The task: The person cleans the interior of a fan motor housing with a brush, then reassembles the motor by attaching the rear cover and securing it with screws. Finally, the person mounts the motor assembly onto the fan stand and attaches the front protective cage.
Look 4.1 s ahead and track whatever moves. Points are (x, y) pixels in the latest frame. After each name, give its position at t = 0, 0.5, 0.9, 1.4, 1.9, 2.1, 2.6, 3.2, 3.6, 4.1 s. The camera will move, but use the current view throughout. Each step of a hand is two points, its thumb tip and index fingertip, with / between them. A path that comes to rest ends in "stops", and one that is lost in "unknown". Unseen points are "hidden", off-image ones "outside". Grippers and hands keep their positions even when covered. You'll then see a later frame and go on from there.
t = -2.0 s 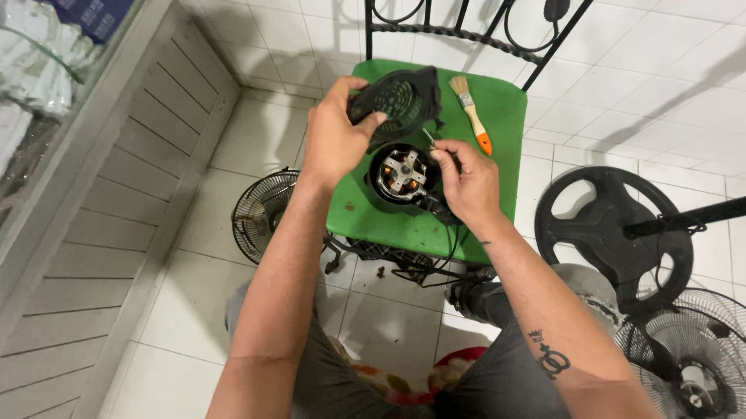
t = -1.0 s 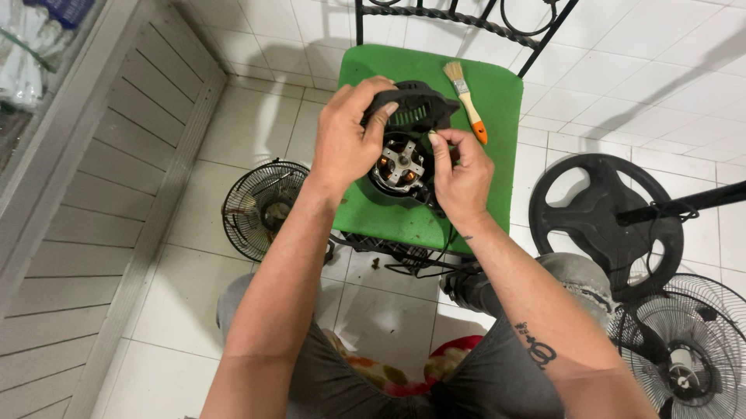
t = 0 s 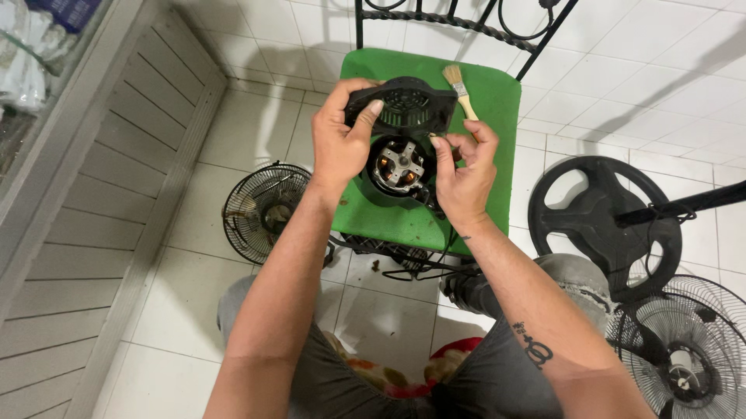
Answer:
black vented motor cover: (403, 106) (404, 105) (407, 105) (405, 104) (406, 104) (401, 103) (393, 94) (396, 88) (402, 111) (400, 110)
left hand: (380, 101)/(377, 88) (379, 102)/(376, 91) (381, 103)/(379, 92) (380, 104)/(377, 92) (380, 102)/(376, 90) (377, 102)/(373, 89) (369, 87)/(364, 84) (372, 92)/(364, 90) (380, 134)/(383, 77) (385, 105)/(386, 101)
right hand: (437, 141)/(467, 124) (437, 141)/(466, 125) (439, 139)/(463, 126) (437, 137)/(437, 133) stops

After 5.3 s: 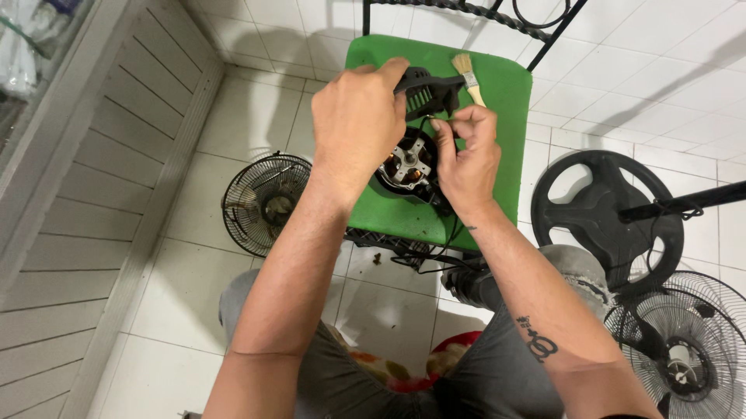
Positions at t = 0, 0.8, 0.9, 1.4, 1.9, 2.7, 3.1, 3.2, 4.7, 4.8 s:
black vented motor cover: (420, 93) (415, 93) (418, 95) (411, 97) (401, 92) (405, 93) (402, 91) (404, 93) (418, 98) (418, 98)
left hand: (397, 96)/(400, 68) (392, 87)/(402, 66) (395, 91)/(406, 67) (387, 94)/(392, 69) (382, 87)/(380, 69) (386, 87)/(385, 77) (384, 88)/(383, 75) (384, 90)/(385, 76) (396, 98)/(401, 71) (395, 99)/(402, 72)
right hand: (439, 122)/(461, 115) (441, 128)/(466, 122) (441, 127)/(466, 122) (445, 124)/(464, 118) (435, 132)/(436, 122) (442, 124)/(451, 117) (440, 124)/(439, 122) stops

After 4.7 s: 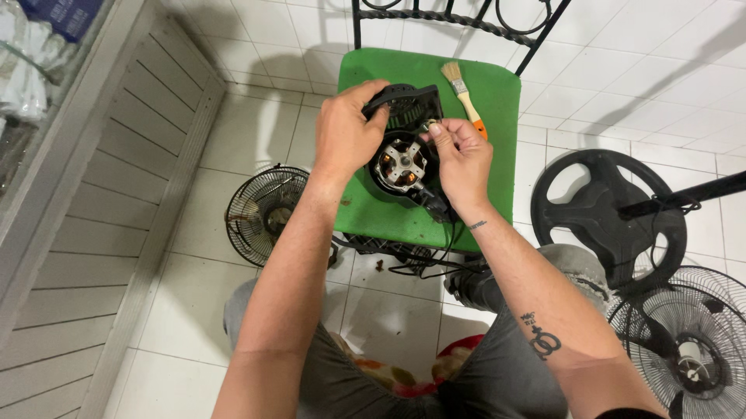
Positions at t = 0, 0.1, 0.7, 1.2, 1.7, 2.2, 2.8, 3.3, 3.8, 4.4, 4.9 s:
black vented motor cover: (404, 106) (404, 106) (403, 108) (398, 113) (390, 112) (394, 110) (385, 107) (387, 107) stops
black-handled screwdriver: hidden hidden hidden hidden hidden hidden (441, 151) (441, 151) (466, 134) (438, 143) (438, 144)
small metal screw: (429, 123) (429, 123) (429, 124) (424, 124) (412, 126) (413, 123) hidden hidden hidden hidden hidden
left hand: (383, 107)/(386, 81) (382, 108)/(387, 82) (381, 112)/(388, 88) (378, 115)/(382, 93) (403, 134)/(386, 90) (409, 126)/(395, 99) (404, 121)/(390, 99) (404, 120)/(392, 94) stops
right hand: (435, 126)/(432, 128) (435, 126)/(431, 128) (434, 126)/(430, 129) (428, 125)/(428, 131) (416, 129)/(412, 113) (417, 127)/(412, 107) (442, 111)/(442, 90) (458, 138)/(471, 119) (477, 159)/(489, 140) (443, 164)/(454, 149) (446, 165)/(454, 149)

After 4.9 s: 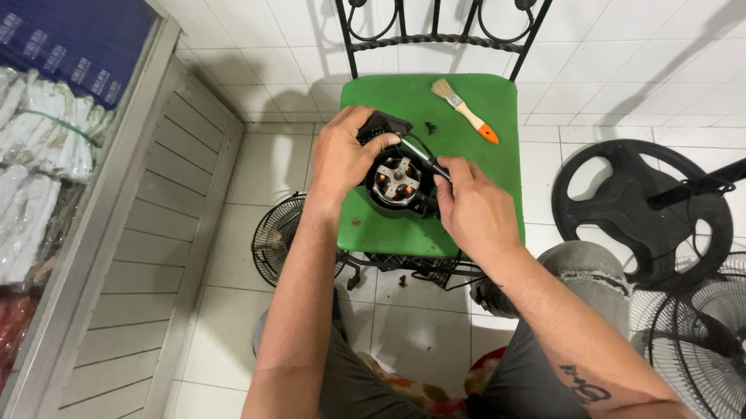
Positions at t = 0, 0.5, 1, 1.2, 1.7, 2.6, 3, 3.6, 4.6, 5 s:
left hand: (395, 140)/(383, 117) (396, 140)/(384, 120) (395, 139)/(383, 117) (396, 138)/(383, 117) (395, 134)/(381, 110) (376, 136)/(380, 114) (370, 140)/(381, 116) (374, 138)/(384, 116) (379, 140)/(389, 116) (379, 141)/(387, 115)
right hand: (439, 179)/(446, 163) (439, 180)/(446, 164) (438, 182)/(444, 164) (435, 182)/(443, 165) (426, 173)/(438, 164) (418, 171)/(443, 156) (433, 154)/(437, 157) (422, 171)/(444, 157) (435, 158)/(448, 153) (433, 160)/(446, 151)

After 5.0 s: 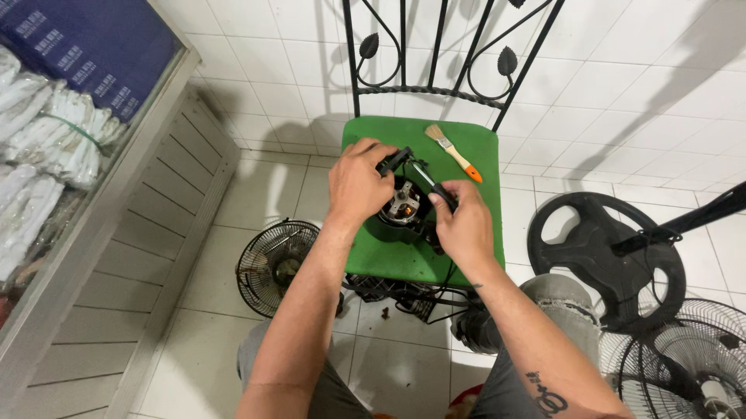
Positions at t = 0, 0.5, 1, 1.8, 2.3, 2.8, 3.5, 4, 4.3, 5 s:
black vented motor cover: (392, 162) (392, 161) (392, 162) (392, 162) (390, 162) (388, 162) (385, 175) (385, 184) (397, 188) (404, 215)
fan motor in black housing: (402, 207) (402, 207) (402, 207) (402, 207) (402, 207) (402, 207) (402, 207) (402, 207) (402, 207) (412, 235)
left hand: (386, 173)/(395, 151) (387, 172)/(394, 152) (387, 173)/(395, 152) (387, 173)/(392, 151) (386, 172)/(391, 151) (381, 172)/(390, 151) (381, 186)/(387, 142) (388, 203)/(388, 170) (395, 214)/(393, 166) (395, 261)/(403, 189)
right hand: (434, 192)/(445, 186) (436, 188)/(445, 184) (441, 190)/(453, 182) (436, 187)/(449, 188) (433, 185)/(447, 185) (425, 187)/(436, 181) (444, 195)/(440, 196) (443, 178)/(449, 168) (436, 203)/(429, 190) (438, 237)/(426, 198)

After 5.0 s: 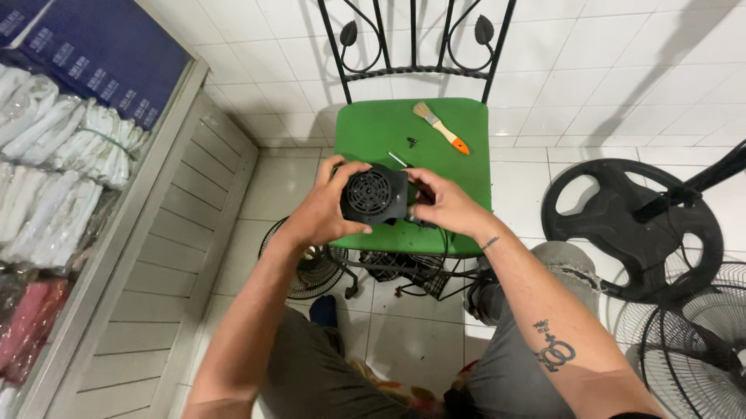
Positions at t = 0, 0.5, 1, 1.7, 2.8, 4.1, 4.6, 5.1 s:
black vented motor cover: (373, 193) (378, 190) (384, 181) (371, 173) (373, 168) (367, 132) (387, 152) (400, 161)
fan motor in black housing: (380, 212) (392, 211) (393, 204) (386, 198) (379, 200) (331, 165) (351, 173) (344, 189)
left hand: (365, 237)/(366, 168) (359, 228)/(372, 156) (372, 213)/(390, 151) (374, 203)/(375, 148) (357, 213)/(345, 134) (303, 160)/(324, 147) (329, 163)/(341, 154) (353, 202)/(310, 152)
right hand: (410, 212)/(397, 176) (398, 227)/(411, 181) (395, 212)/(412, 171) (400, 194)/(403, 176) (413, 188)/(415, 165) (400, 151)/(378, 146) (403, 148)/(406, 128) (399, 211)/(393, 131)

